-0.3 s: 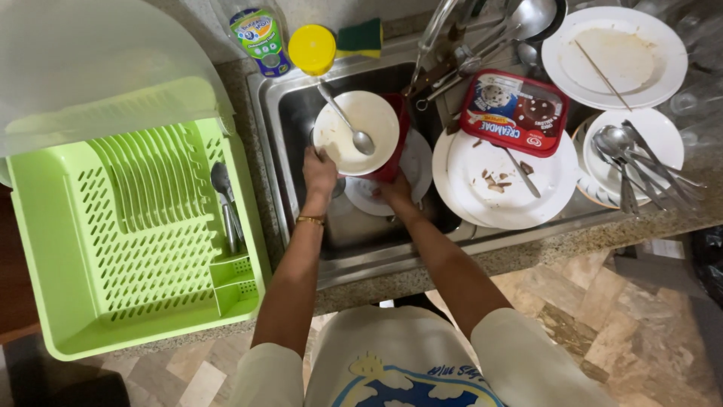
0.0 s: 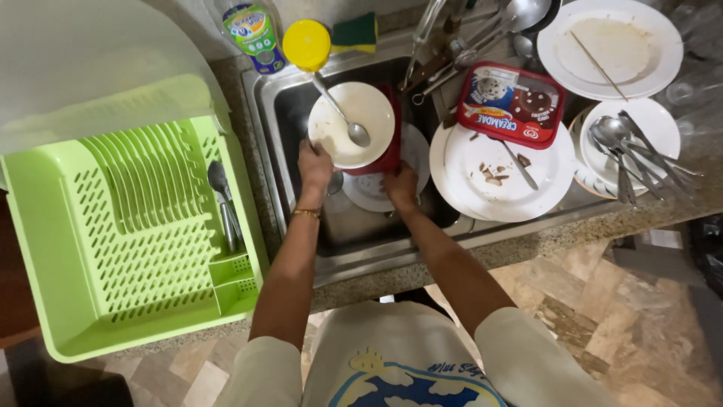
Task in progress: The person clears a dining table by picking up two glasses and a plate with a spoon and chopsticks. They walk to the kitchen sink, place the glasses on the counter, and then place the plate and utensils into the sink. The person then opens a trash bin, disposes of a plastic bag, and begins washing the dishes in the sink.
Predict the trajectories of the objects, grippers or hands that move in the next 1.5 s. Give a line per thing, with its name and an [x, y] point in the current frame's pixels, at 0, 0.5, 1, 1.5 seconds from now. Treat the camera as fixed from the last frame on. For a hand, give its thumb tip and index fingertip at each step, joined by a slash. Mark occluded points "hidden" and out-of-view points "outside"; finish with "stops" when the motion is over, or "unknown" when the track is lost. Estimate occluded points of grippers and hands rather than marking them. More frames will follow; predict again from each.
right hand: [388, 171]/[390, 165] [373, 169]/[374, 167] [381, 164]/[382, 163] [409, 164]/[410, 164]

